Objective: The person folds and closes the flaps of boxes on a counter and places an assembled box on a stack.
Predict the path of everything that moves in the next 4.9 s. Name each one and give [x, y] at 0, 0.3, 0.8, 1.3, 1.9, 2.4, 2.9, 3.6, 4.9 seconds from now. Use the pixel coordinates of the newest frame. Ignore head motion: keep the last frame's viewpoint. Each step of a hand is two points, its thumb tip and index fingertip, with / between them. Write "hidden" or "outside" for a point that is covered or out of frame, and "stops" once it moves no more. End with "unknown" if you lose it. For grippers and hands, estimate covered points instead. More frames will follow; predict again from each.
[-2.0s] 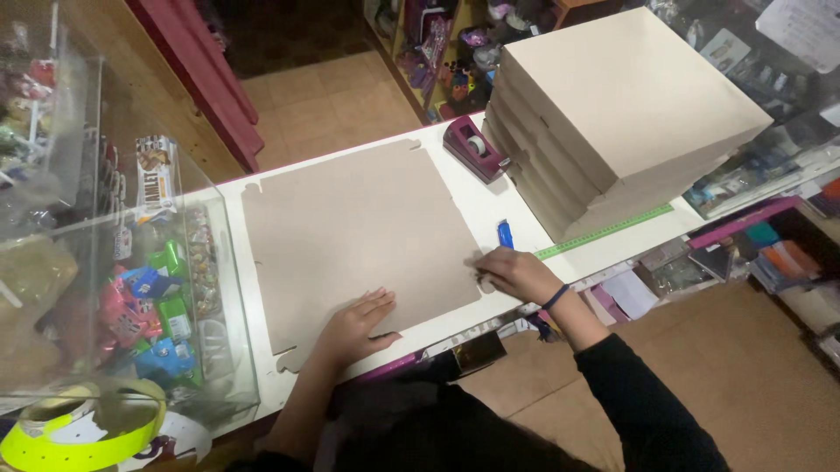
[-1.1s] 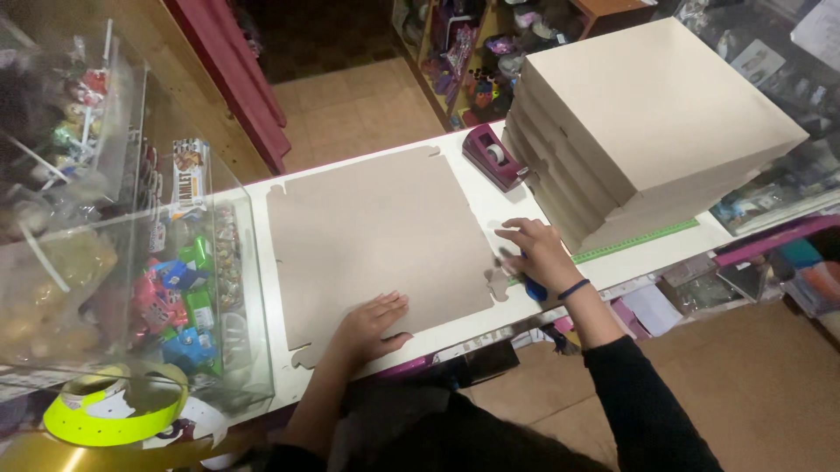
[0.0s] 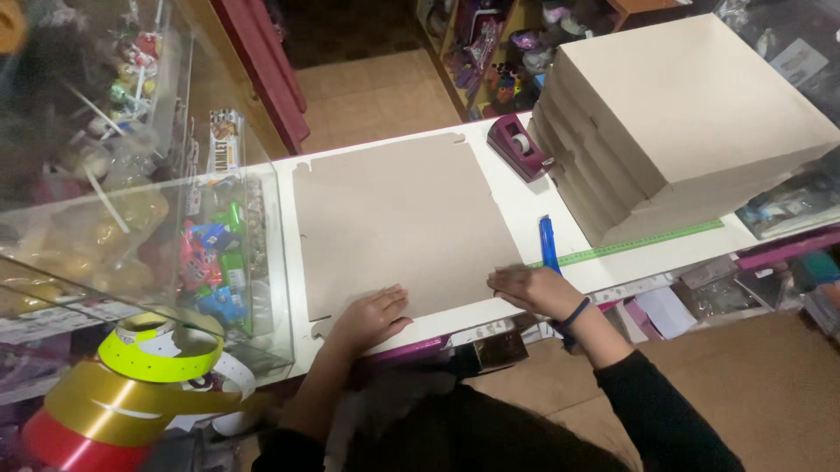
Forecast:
brown cardboard box blank: [400, 233] [400, 233] [402, 233] [466, 5] [417, 227] [407, 228] [402, 224] [405, 226] [405, 237]
left hand: [410, 320]/[407, 301] [410, 319]/[408, 299] [406, 307]/[410, 298] [397, 303]/[402, 298] [366, 311]/[359, 308] [379, 335]/[378, 328] [406, 325]/[405, 291] [381, 347]/[341, 309] [385, 338]/[382, 328]
right hand: [493, 293]/[487, 286] [490, 291]/[484, 284] [467, 290]/[458, 277] [578, 92]/[571, 64] [484, 269]/[473, 259] [475, 304]/[468, 300] [443, 299]/[430, 277] [471, 308]/[495, 260] [417, 319]/[410, 327]

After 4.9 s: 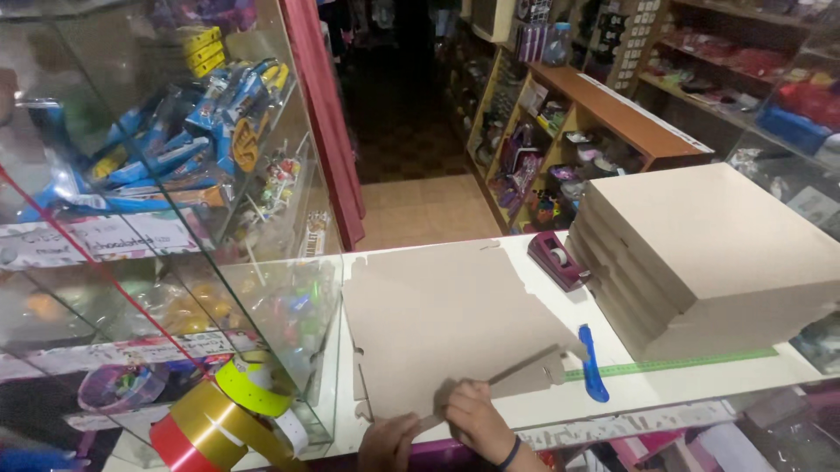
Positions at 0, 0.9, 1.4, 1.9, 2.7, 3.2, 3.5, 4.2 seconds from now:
brown cardboard box blank: [446, 328] [470, 326] [444, 321] [443, 318] [445, 318] [445, 318] [444, 322] [446, 331]
left hand: [417, 430]/[415, 419] [402, 373]/[422, 344] [424, 403]/[438, 390] [441, 395]/[440, 396] [439, 398]/[439, 365] [386, 406]/[366, 376] [390, 429]/[352, 401] [424, 436]/[426, 418]
right hand: [452, 408]/[444, 416] [572, 360]/[575, 378] [527, 386]/[509, 369] [513, 387]/[513, 382] [460, 427]/[480, 372] [478, 401]/[511, 356] [428, 408]/[430, 380] [460, 412]/[463, 415]

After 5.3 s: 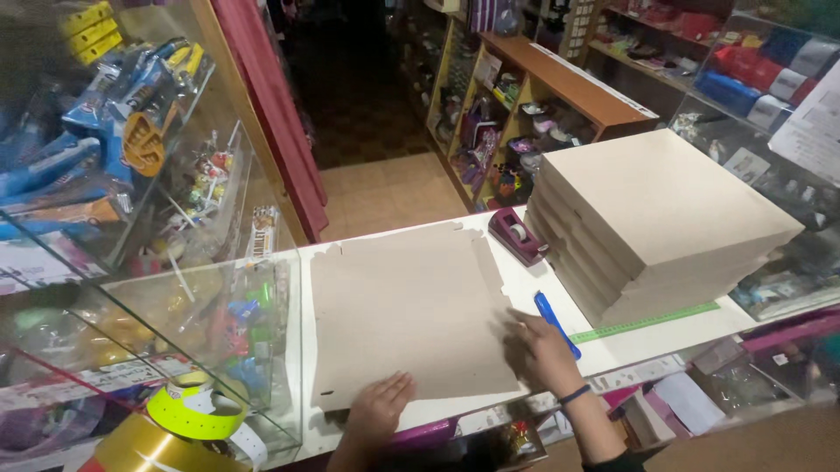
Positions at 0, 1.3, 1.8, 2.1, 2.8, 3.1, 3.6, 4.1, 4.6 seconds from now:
brown cardboard box blank: [409, 315] [411, 302] [413, 302] [416, 303] [416, 311] [420, 312] [442, 305] [436, 315] [430, 297]
left hand: [406, 393]/[416, 380] [418, 380]/[417, 349] [367, 392]/[341, 363] [357, 400]/[325, 381] [378, 411]/[382, 406] [407, 423]/[411, 394] [436, 427]/[424, 405] [374, 387]/[393, 380] [424, 402]/[429, 398]
right hand: [524, 349]/[498, 328] [433, 373]/[443, 338] [465, 356]/[481, 328] [410, 378]/[410, 346] [413, 389]/[414, 393] [456, 392]/[449, 399] [522, 353]/[523, 363] [543, 345]/[546, 346] [552, 320]/[540, 318]

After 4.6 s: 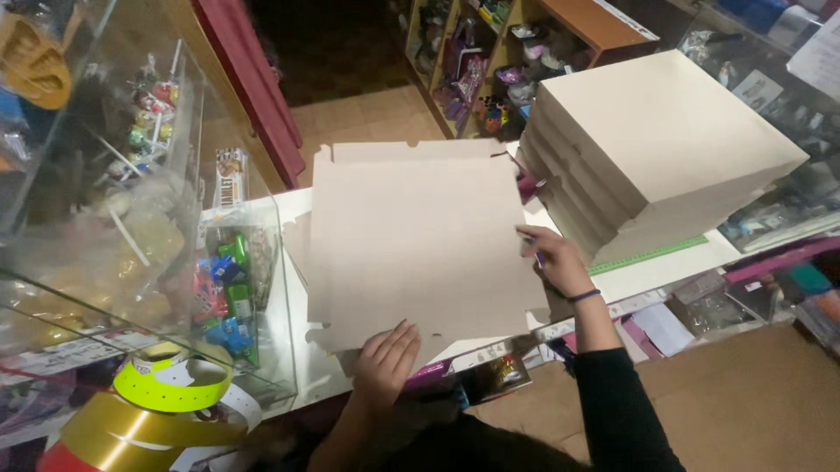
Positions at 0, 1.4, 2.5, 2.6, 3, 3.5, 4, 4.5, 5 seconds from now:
brown cardboard box blank: [420, 243] [418, 244] [415, 243] [414, 244] [418, 250] [410, 254] [407, 252] [402, 259] [403, 251]
left hand: [418, 347]/[422, 344] [418, 304]/[419, 280] [371, 336]/[346, 316] [373, 334]/[353, 314] [387, 363]/[378, 357] [382, 364]/[382, 334] [428, 335]/[424, 339] [413, 354]/[419, 355] [427, 338]/[423, 339]
right hand: [545, 262]/[534, 260] [434, 329]/[447, 282] [392, 329]/[387, 309] [393, 330]/[387, 313] [426, 332]/[424, 338] [450, 331]/[458, 342] [494, 312]/[487, 316] [466, 342]/[457, 343] [451, 367]/[453, 364]

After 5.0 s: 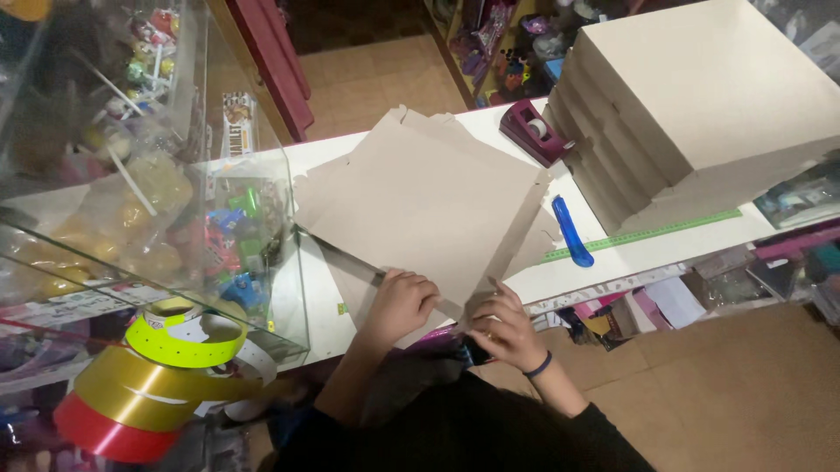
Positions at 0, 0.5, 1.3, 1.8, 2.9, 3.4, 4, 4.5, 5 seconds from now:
brown cardboard box blank: [420, 210] [419, 198] [422, 195] [422, 197] [408, 215] [426, 213] [416, 198] [424, 194] [422, 193]
left hand: [442, 300]/[437, 301] [450, 288]/[445, 291] [461, 283]/[462, 282] [464, 295]/[469, 271] [402, 307]/[401, 307] [445, 334]/[446, 307] [448, 268]/[445, 271] [461, 274]/[464, 274] [460, 280]/[464, 276]
right hand: [466, 330]/[468, 327] [476, 306]/[478, 305] [491, 292]/[490, 294] [480, 292]/[479, 290] [521, 244]/[507, 235] [477, 294]/[479, 294] [482, 287]/[476, 280] [480, 294]/[484, 291] [477, 286]/[479, 289]

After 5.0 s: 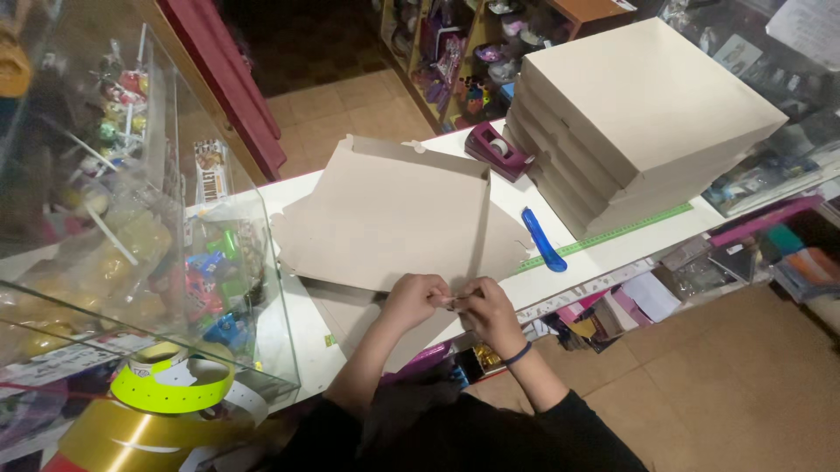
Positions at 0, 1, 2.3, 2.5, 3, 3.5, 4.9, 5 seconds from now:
brown cardboard box blank: [398, 220] [399, 230] [402, 239] [403, 238] [406, 229] [404, 229] [393, 233] [389, 231]
left hand: [444, 300]/[447, 296] [378, 308]/[383, 292] [412, 326]/[416, 329] [413, 320]/[413, 324] [418, 309]/[424, 312] [424, 307]/[422, 312] [381, 321]/[390, 312] [387, 325]/[395, 321]
right hand: [460, 304]/[462, 307] [485, 292]/[488, 294] [435, 349]/[436, 343] [438, 350]/[444, 345] [443, 328]/[445, 327] [440, 325]/[445, 325] [473, 303]/[478, 304] [477, 288]/[481, 287]

